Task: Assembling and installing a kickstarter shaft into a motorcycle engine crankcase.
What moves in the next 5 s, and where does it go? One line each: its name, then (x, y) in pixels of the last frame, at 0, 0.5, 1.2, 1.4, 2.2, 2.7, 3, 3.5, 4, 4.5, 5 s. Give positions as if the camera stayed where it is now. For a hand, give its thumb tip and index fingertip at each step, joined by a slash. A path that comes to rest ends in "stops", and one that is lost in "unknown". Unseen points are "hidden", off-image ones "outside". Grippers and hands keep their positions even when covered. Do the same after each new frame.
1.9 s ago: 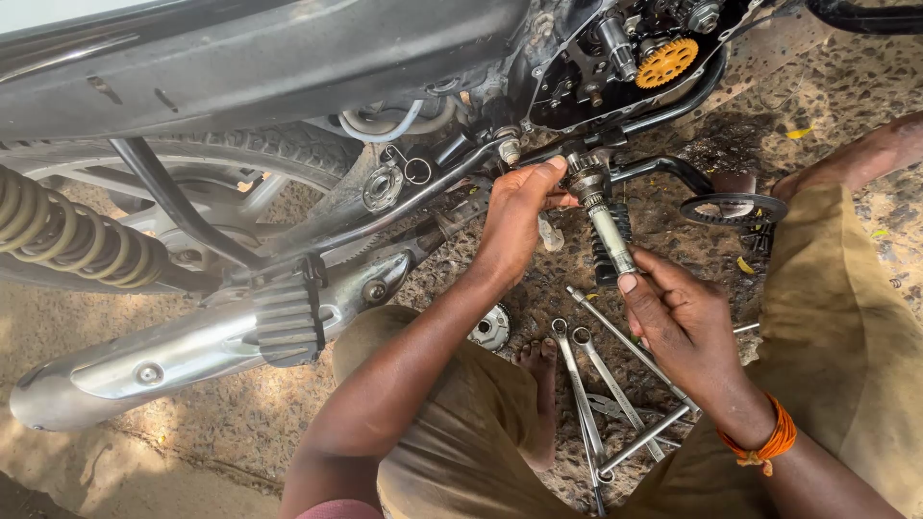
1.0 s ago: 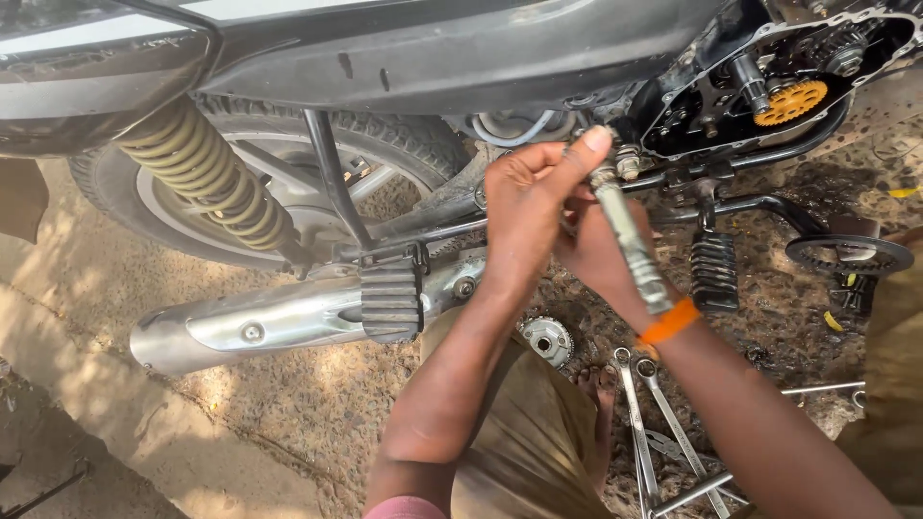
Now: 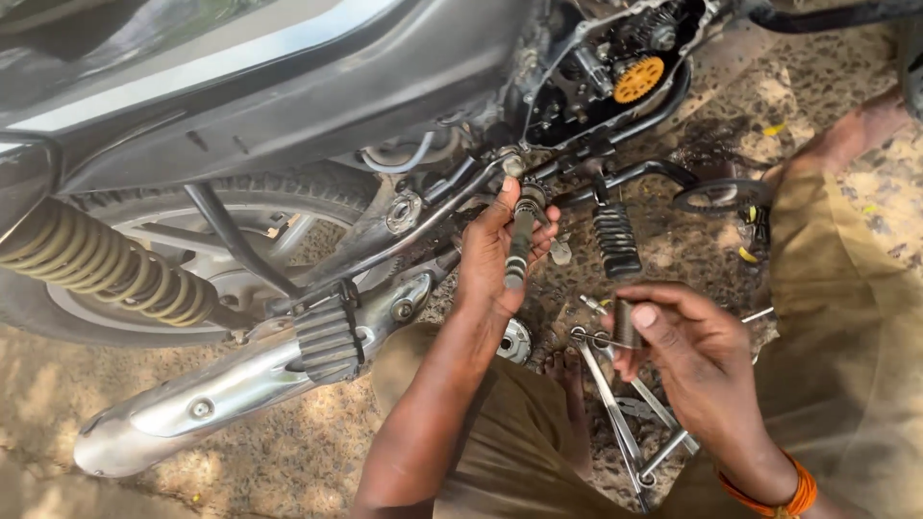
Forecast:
steel kickstarter shaft with gear: (522, 234) (547, 215) (556, 218) (562, 220) (563, 219) (560, 213) (556, 214) (556, 213) (562, 207) (565, 196) (581, 217)
coiled return spring: (625, 323) (629, 290) (650, 280) (639, 290) (608, 261) (604, 245) (602, 250) (589, 246) (552, 207) (547, 199) (559, 211)
left hand: (506, 181)/(535, 201) (530, 182)/(545, 203) (520, 179)/(533, 207) (523, 181)/(533, 211) (525, 179)/(540, 207) (520, 178)/(535, 211) (515, 179)/(531, 210) (522, 176)/(538, 207) (529, 175)/(537, 209) (529, 180)/(536, 210) (541, 182)/(542, 208)
right hand: (646, 316)/(626, 289) (653, 296)/(633, 245) (671, 303)/(653, 258) (638, 315)/(672, 264) (597, 282)/(638, 254) (593, 263)/(632, 239) (601, 276)/(620, 254) (591, 265)/(620, 226) (553, 226)/(573, 184) (556, 215)/(570, 177) (566, 232)/(575, 195)

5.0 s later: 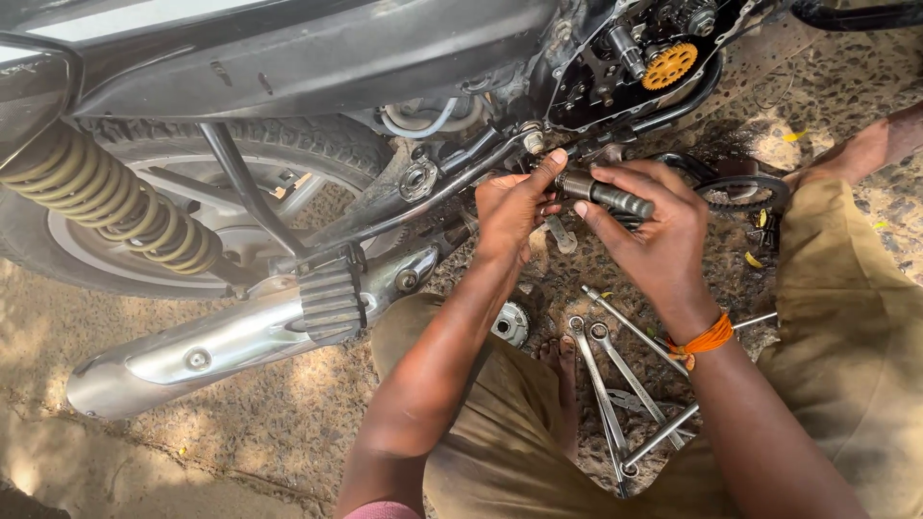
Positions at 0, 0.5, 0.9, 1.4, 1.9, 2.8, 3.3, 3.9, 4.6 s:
steel kickstarter shaft with gear: (598, 195) (606, 205) (606, 227) (596, 223) (602, 220) (613, 211) (616, 211) (605, 211) (614, 213)
coiled return spring: (577, 186) (585, 192) (591, 218) (608, 234) (604, 222) (594, 206) (603, 207) stops
left hand: (559, 157)/(556, 185) (568, 162)/(563, 192) (579, 180)/(576, 198) (577, 175)/(573, 203) (576, 170)/(577, 186) (577, 173)/(579, 201) (570, 170)/(578, 193) (569, 164)/(574, 174) (570, 172)/(575, 198)
right hand: (582, 208)/(596, 169) (590, 216)/(612, 185) (596, 238)/(616, 209) (608, 252)/(606, 213) (605, 244)/(622, 206) (610, 227)/(651, 177) (616, 228)/(652, 185) (620, 236)/(638, 195) (620, 235)/(641, 193)

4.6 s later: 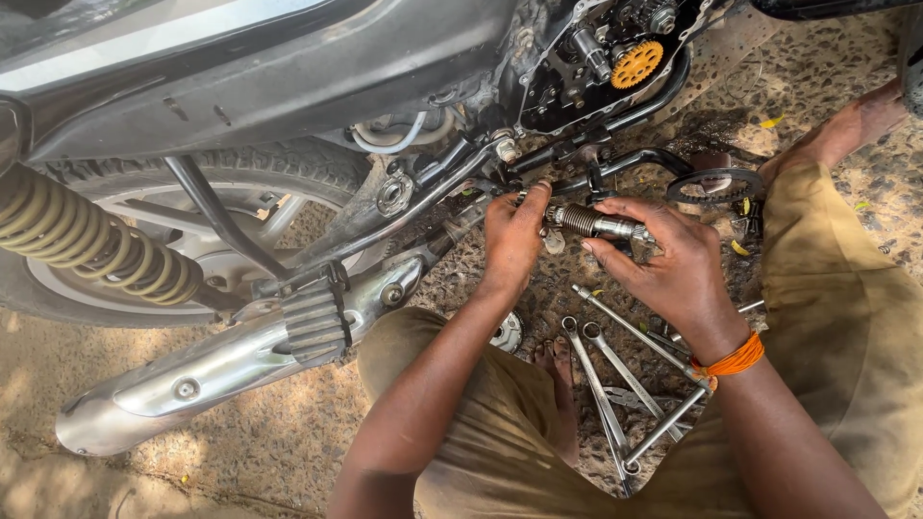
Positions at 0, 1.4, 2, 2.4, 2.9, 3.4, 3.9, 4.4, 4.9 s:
steel kickstarter shaft with gear: (584, 222) (560, 219) (583, 251) (598, 266) (605, 259) (615, 269) (580, 240) (560, 243) (478, 285)
coiled return spring: (578, 219) (582, 227) (604, 264) (606, 272) (610, 264) (617, 269) (601, 252) (581, 252) (459, 280)
left hand: (540, 183)/(548, 208) (549, 187)/(551, 201) (574, 213)/(567, 220) (581, 214)/(580, 220) (594, 204)/(590, 215) (599, 213)/(590, 221) (576, 204)/(577, 213) (579, 206)/(576, 219) (437, 243)/(459, 249)
right hand: (589, 244)/(606, 202) (569, 242)/(593, 207) (606, 226)/(601, 267) (615, 232)/(594, 270) (625, 226)/(603, 271) (628, 224)/(599, 265) (585, 254)/(596, 233) (575, 260)/(587, 234) (458, 172)/(439, 145)

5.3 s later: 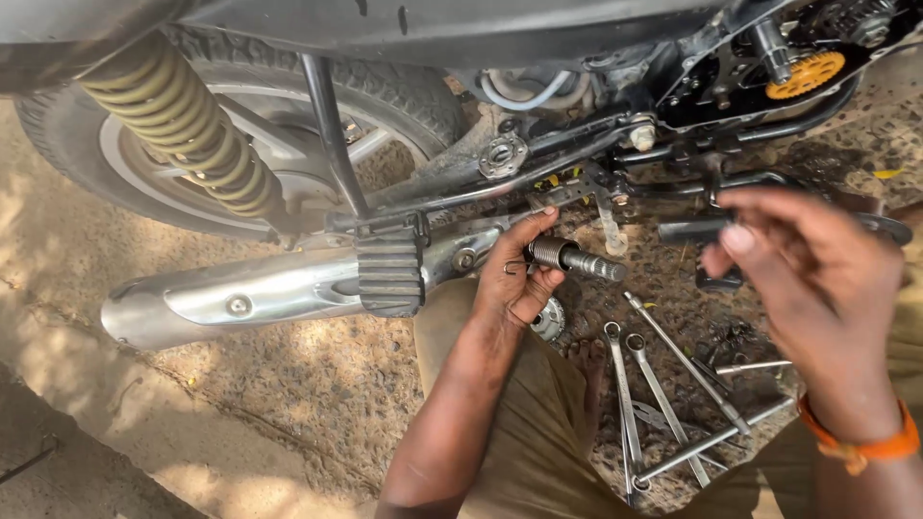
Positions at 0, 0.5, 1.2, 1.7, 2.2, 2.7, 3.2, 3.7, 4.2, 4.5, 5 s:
steel kickstarter shaft with gear: (568, 258) (594, 260) (631, 271) (666, 275) (754, 179) (753, 155) (740, 133) (739, 123) (734, 120) (733, 115) (734, 113)
coiled return spring: (549, 251) (570, 254) (613, 263) (684, 288) (753, 184) (752, 152) (741, 135) (741, 127) (735, 127) (735, 120) (734, 118)
black spring guide sleeve: (694, 229) (681, 276) (645, 275) (694, 309) (739, 209) (733, 181) (725, 160) (721, 153) hidden hidden hidden
left hand: (542, 215)/(551, 219) (561, 216)/(573, 225) (592, 216)/(606, 248) (668, 217)/(647, 248) (712, 161)/(720, 170) (711, 138)/(757, 127) (705, 126)/(743, 132) (730, 122)/(743, 121) (718, 123)/(733, 123) (709, 118)/(735, 117) (724, 136)/(758, 142)
right hand: (730, 228)/(731, 191) (735, 276)/(723, 275) (627, 289)/(638, 270) (669, 309)/(676, 258) (771, 206)/(797, 173) (775, 198)/(782, 169) (760, 179)/(770, 153) (750, 173)/(764, 149) (738, 176)/(755, 149) (743, 160)/(753, 142) (737, 162)/(748, 140)

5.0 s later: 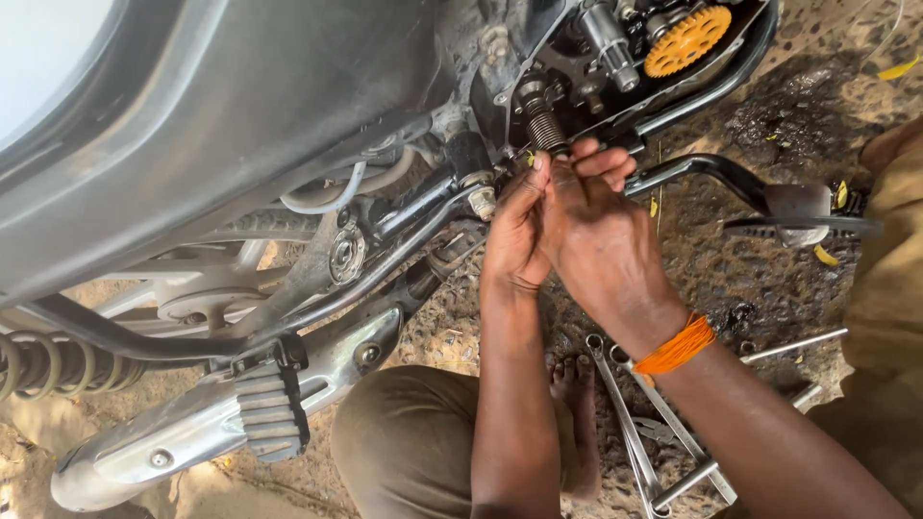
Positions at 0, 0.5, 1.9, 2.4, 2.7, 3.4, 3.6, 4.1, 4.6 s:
coiled return spring: (547, 133) (543, 133) (547, 129) (540, 125) (539, 129) (541, 129) (534, 129) (544, 139) (582, 226)
black spring guide sleeve: hidden hidden (559, 151) hidden hidden hidden hidden hidden (595, 239)
left hand: (541, 159)/(594, 145) (531, 153)/(578, 132) (526, 172)/(533, 161) (521, 176)/(527, 158) (514, 184)/(528, 158) (503, 167)/(520, 160) (501, 164)/(521, 162) (526, 144)/(533, 155) (518, 130)/(554, 131)
right hand: (561, 188)/(569, 156) (553, 183)/(561, 154) (563, 188)/(577, 196) (538, 183)/(530, 139) (535, 180)/(521, 149) (541, 191)/(518, 148) (544, 190)/(514, 140) (538, 177)/(565, 150) (574, 237)/(605, 230)

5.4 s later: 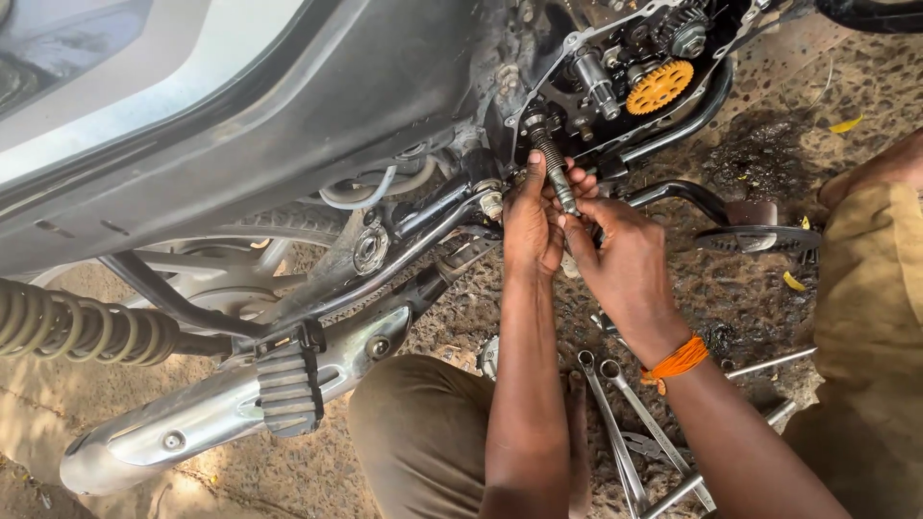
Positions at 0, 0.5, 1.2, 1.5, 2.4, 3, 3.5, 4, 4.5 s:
coiled return spring: (547, 151) (546, 146) (600, 228) (560, 224) (543, 221) (547, 223) (549, 225) (549, 235) (551, 238)
left hand: (532, 155)/(568, 164) (536, 151)/(567, 164) (582, 209)/(590, 220) (567, 235)/(570, 205) (542, 167)/(559, 160) (535, 147)/(566, 141) (552, 172)/(575, 174) (554, 176)/(577, 173) (557, 176)/(580, 182)
right hand: (570, 220)/(578, 204) (572, 222)/(579, 205) (594, 229)/(614, 210) (607, 215)/(607, 196) (568, 205)/(579, 196) (568, 200)/(590, 205) (569, 191)/(574, 215) (567, 204)/(585, 205) (575, 202)/(583, 220)

